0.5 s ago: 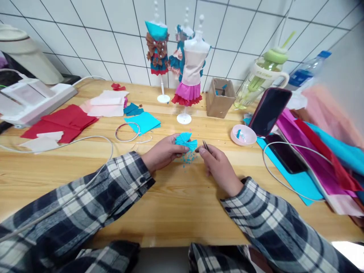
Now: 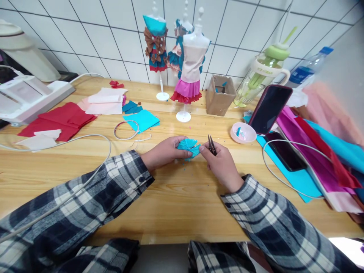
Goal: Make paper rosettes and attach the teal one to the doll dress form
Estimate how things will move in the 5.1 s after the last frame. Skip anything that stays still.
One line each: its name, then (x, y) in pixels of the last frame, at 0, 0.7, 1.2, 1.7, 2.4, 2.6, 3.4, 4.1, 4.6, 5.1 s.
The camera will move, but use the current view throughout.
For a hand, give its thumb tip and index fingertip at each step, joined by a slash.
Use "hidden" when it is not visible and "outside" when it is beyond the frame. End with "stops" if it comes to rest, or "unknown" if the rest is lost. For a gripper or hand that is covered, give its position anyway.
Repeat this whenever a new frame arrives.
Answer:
teal pleated paper rosette: (189, 147) (187, 143) (185, 137) (185, 138) (185, 138) (185, 138) (186, 140) (187, 142) (184, 139) (180, 134)
black-handled thread snips: (212, 146) (208, 146) (198, 170) (196, 168) (198, 168) (195, 154) (195, 156) (206, 148) (209, 143) (216, 140)
left hand: (196, 155)/(194, 150) (194, 149)/(192, 145) (190, 141)/(189, 138) (192, 142)/(190, 140) (190, 142)/(189, 137) (190, 143)/(189, 137) (192, 146)/(191, 141) (193, 148)/(188, 142) (190, 142)/(186, 136) (183, 140)/(183, 134)
right hand: (199, 147)/(203, 153) (198, 147)/(200, 153) (191, 153)/(191, 162) (189, 153)/(190, 161) (192, 153)/(192, 163) (197, 150)/(196, 161) (194, 153)/(198, 164) (193, 150)/(196, 154) (202, 142)/(198, 151) (209, 139)/(206, 134)

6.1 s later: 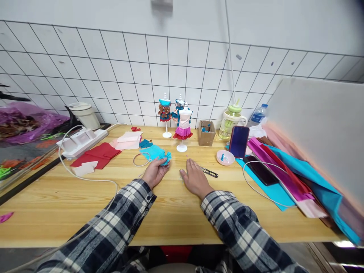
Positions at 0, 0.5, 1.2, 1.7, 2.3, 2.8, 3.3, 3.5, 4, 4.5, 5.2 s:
black-handled thread snips: (208, 172) (197, 179) (225, 172) stops
bunch of tiny teal paper scraps: (185, 176) (185, 176) (182, 176) (182, 175) (182, 175) (178, 174) (178, 177) (178, 176) (182, 175) (206, 121) (206, 127)
right hand: (179, 174)/(185, 162) (197, 179)/(197, 176) (185, 174)/(193, 163) (181, 160)/(183, 153) (193, 202)/(195, 177) (174, 188)/(180, 171) (177, 182)/(174, 174) (177, 177)/(175, 177) (184, 175)/(180, 177) (204, 119)/(204, 121) (207, 124)/(205, 121)

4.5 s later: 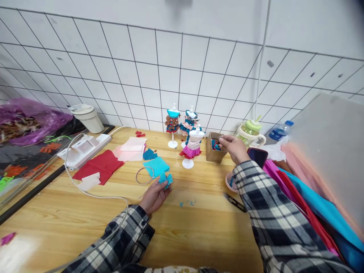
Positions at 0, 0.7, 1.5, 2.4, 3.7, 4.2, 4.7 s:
small pinch of teal paper scraps: (187, 203) (187, 203) (187, 203) (180, 207) (217, 141) hidden hidden
right hand: (218, 138)/(217, 139) (220, 142)/(218, 137) (189, 222)/(190, 203) (181, 207)/(180, 200) (219, 141)/(217, 136) (224, 146)/(223, 136) (194, 214)/(197, 194)

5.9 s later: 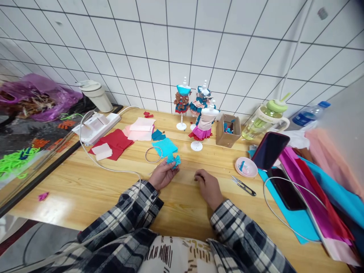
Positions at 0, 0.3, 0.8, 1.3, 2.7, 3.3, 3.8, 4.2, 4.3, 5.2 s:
teal pleated paper rosette: (173, 160) (174, 159) (174, 157) (174, 159) (174, 159) (174, 159) (173, 161) (183, 162) (186, 158) (194, 173)
black-handled thread snips: (244, 187) (244, 187) (244, 187) (244, 187) (244, 187) (244, 187) (246, 180) (237, 180) (231, 167) (213, 184)
smartphone in dark red case: (270, 151) (270, 151) (270, 151) (275, 145) (267, 152) (268, 151) (271, 150) stops
left hand: (176, 164)/(175, 159) (177, 162)/(175, 159) (176, 161)/(175, 157) (176, 161)/(174, 158) (177, 162)/(175, 158) (177, 161)/(175, 158) (175, 164)/(173, 159) (186, 164)/(183, 159) (189, 162)/(186, 157) (199, 180)/(195, 175)
right hand: (197, 177)/(193, 178) (221, 152)/(221, 150) (243, 128)/(238, 126) (255, 148)/(282, 152) (259, 163)/(263, 155) (260, 163)/(266, 154) (237, 189)/(237, 183) (224, 177)/(220, 173) (220, 168)/(216, 165) (199, 177)/(199, 176)

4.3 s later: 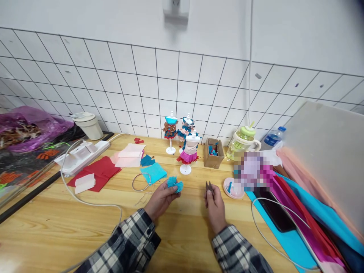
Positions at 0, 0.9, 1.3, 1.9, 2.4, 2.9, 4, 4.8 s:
teal pleated paper rosette: (175, 184) (184, 200) (187, 200) (186, 198) (185, 200) (181, 192) (181, 194) (182, 195)
black-handled thread snips: (209, 191) (197, 212) (203, 217) (202, 216) (198, 219) hidden (185, 229) (186, 229)
left hand: (177, 189)/(175, 184) (189, 208)/(185, 203) (190, 208)/(188, 200) (191, 208)/(189, 200) (191, 208)/(186, 202) (186, 200)/(184, 191) (186, 200)/(184, 193) (188, 203)/(186, 194)
right hand: (209, 193)/(205, 190) (189, 204)/(190, 204) (192, 202)/(192, 203) (190, 207)/(191, 196) (190, 206)/(190, 197) unknown

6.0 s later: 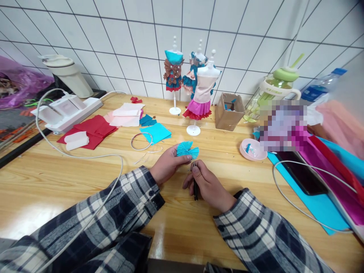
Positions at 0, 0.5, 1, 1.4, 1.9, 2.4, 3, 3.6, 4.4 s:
black-handled thread snips: (195, 183) (196, 183) (196, 184) (195, 169) (196, 169) stops
left hand: (194, 158)/(193, 149) (195, 159)/(194, 150) (194, 159)/(193, 152) (192, 161)/(193, 152) (191, 160)/(192, 152) (193, 161)/(193, 153) (192, 160)/(193, 151) (194, 163)/(193, 157) (194, 164)/(193, 157)
right hand: (191, 166)/(191, 173) (191, 165)/(189, 171) (191, 167)/(190, 173) (198, 165)/(194, 177) (197, 165)/(196, 177) (197, 165)/(197, 176) (198, 164)/(197, 177) (196, 164)/(198, 178) (194, 166)/(200, 178)

